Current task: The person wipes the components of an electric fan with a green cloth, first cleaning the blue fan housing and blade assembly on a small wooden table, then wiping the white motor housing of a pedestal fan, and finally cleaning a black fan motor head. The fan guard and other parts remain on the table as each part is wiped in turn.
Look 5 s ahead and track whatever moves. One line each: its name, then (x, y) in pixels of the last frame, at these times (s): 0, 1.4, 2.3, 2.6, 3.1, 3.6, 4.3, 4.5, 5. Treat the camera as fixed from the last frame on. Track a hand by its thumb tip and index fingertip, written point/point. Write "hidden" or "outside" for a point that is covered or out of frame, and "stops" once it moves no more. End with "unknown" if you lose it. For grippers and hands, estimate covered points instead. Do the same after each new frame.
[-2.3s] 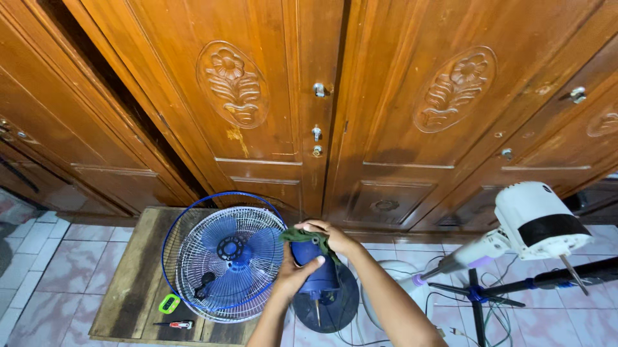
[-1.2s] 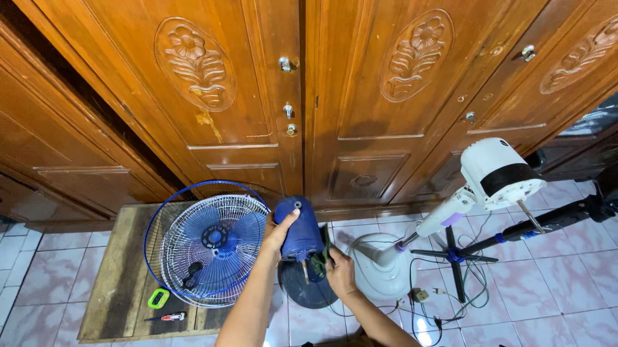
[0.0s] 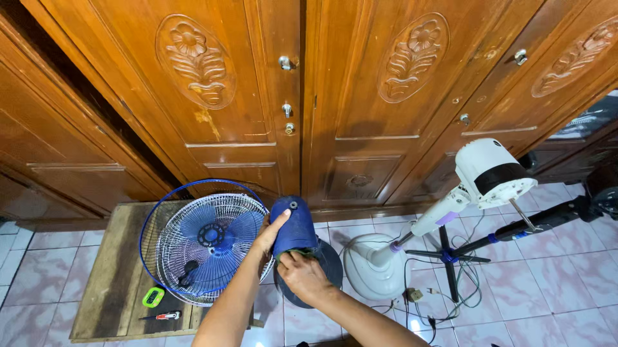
green cloth: (297, 254) (314, 252) (311, 269) (306, 269) (306, 244) (363, 269) (454, 263) (468, 262) (532, 234)
left hand: (290, 209)/(282, 210) (276, 241)/(282, 246) (276, 240)/(281, 243) (283, 238)/(290, 242) (282, 237)/(286, 239) (271, 228)/(259, 217) (436, 249)/(433, 252) (456, 244)/(452, 246) (431, 217)/(429, 211)
right hand: (287, 275)/(283, 267) (308, 262)/(306, 255) (300, 277)/(303, 276) (313, 256)/(316, 251) (309, 250)/(307, 244) (370, 254)/(368, 249) (460, 278)/(467, 253) (478, 275)/(479, 268) (551, 216)/(541, 222)

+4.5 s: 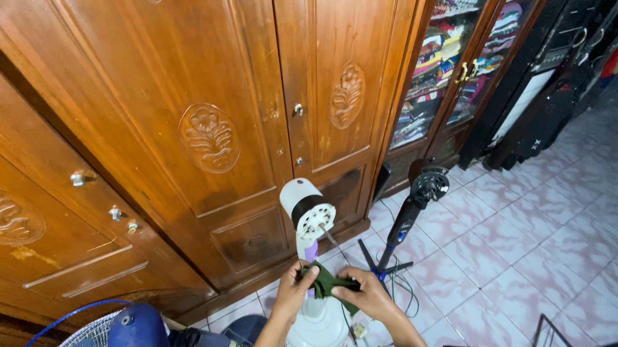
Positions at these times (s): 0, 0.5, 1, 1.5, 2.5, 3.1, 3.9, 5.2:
green cloth: (328, 282) (367, 236) (305, 205) (309, 216) (285, 198) (292, 200) (285, 214) (298, 213)
left hand: (316, 270)/(315, 272) (292, 253)/(290, 248) (307, 230)/(295, 215) (305, 227)/(294, 215) (290, 222)/(260, 210) (286, 207)/(287, 201) (272, 210)/(272, 208) (281, 206)/(272, 198)
right hand: (334, 292)/(338, 284) (373, 216)/(370, 223) (311, 212)/(307, 205) (311, 203)/(309, 199) (291, 204)/(280, 202) (302, 200)/(293, 192) (310, 179)/(294, 182) (309, 209)/(306, 206)

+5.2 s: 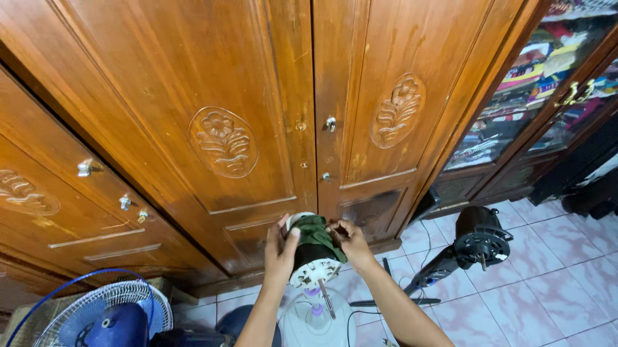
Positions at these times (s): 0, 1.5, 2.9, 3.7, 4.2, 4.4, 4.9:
green cloth: (317, 234) (328, 228) (297, 222) (325, 221) (315, 229) (325, 233) (324, 230)
left hand: (295, 231)/(287, 217) (299, 234)/(284, 216) (307, 246)/(289, 228) (307, 246)/(285, 231) (304, 247)/(286, 232) (304, 246)/(286, 232) (304, 242)/(286, 226)
right hand: (330, 232)/(327, 229) (324, 223)/(316, 217) (298, 230)/(288, 225) (322, 207)/(315, 216) (326, 237)/(314, 229) (340, 235)/(324, 228) (335, 232)/(321, 226)

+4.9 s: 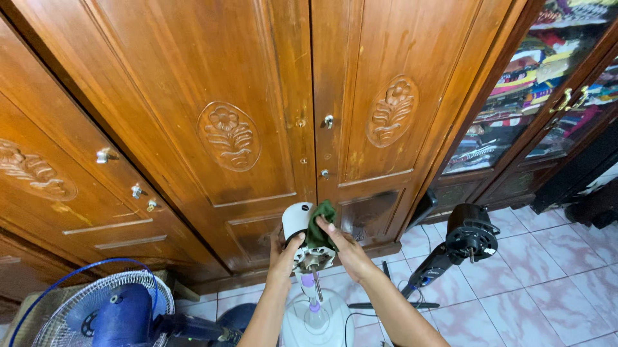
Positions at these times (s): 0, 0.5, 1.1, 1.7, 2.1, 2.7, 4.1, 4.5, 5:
green cloth: (322, 224) (333, 243) (323, 213) (296, 221) (304, 209) (283, 235) (294, 235) (307, 210) (287, 244)
left hand: (302, 235)/(286, 220) (303, 237)/(285, 225) (305, 235)/(290, 225) (290, 231)/(283, 220) (295, 219)/(297, 212) (293, 245)/(300, 244) (298, 250)/(299, 247) (303, 221)/(304, 207) (290, 249)/(302, 258)
right hand: (332, 225)/(319, 221) (339, 236)/(322, 242) (325, 217)/(320, 217) (304, 199)/(292, 196) (324, 218)/(322, 205) (318, 222)/(315, 209) (323, 227)/(318, 212) stops

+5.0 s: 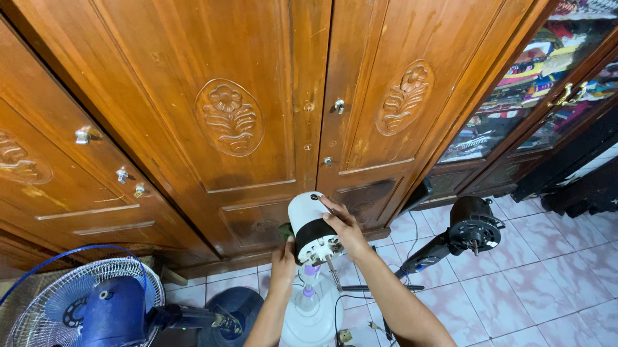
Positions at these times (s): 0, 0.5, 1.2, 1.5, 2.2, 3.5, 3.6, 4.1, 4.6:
green cloth: (286, 231) (308, 192) (286, 233) (287, 252) (309, 217) (303, 197) (307, 198) (329, 208) (337, 227)
left hand: (290, 237)/(301, 245) (304, 202)/(302, 196) (292, 237)/(296, 242) (284, 248)/(290, 248) (293, 220)/(291, 210) (307, 225)/(282, 204) (308, 226)/(283, 204) (309, 225)/(288, 204) (310, 221)/(287, 202)
right hand: (326, 215)/(321, 200) (322, 219)/(318, 204) (325, 217)/(320, 202) (323, 217)/(317, 202) (321, 223)/(324, 214) (302, 190)/(301, 193) (307, 187)/(305, 192) (325, 215)/(324, 215) (334, 233)/(330, 229)

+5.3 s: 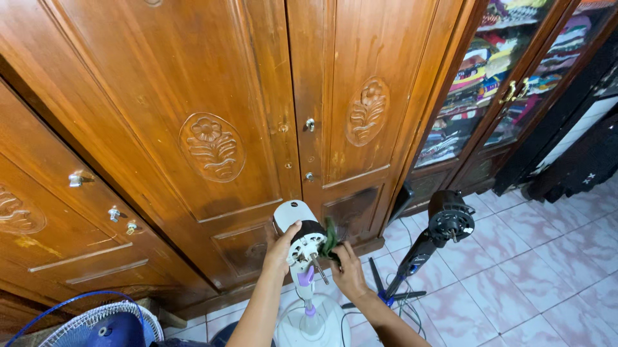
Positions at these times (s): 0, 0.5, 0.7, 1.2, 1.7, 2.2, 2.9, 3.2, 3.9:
green cloth: (329, 240) (328, 235) (333, 242) (305, 238) (307, 260) (335, 260) (333, 253) (337, 257) (332, 262)
left hand: (299, 224)/(274, 216) (297, 221)/(278, 212) (298, 220)/(278, 211) (290, 243)/(286, 228) (284, 245)/(284, 240) (302, 240)/(287, 228) (297, 232)/(283, 235) (294, 233)/(283, 238) (292, 236)/(299, 244)
right hand: (334, 258)/(333, 249) (327, 255)/(326, 246) (335, 256)/(336, 245) (298, 262)/(297, 250) (306, 287)/(301, 270) (339, 277)/(336, 269) (332, 266)/(327, 257) (337, 272)/(330, 265) (330, 276)/(325, 270)

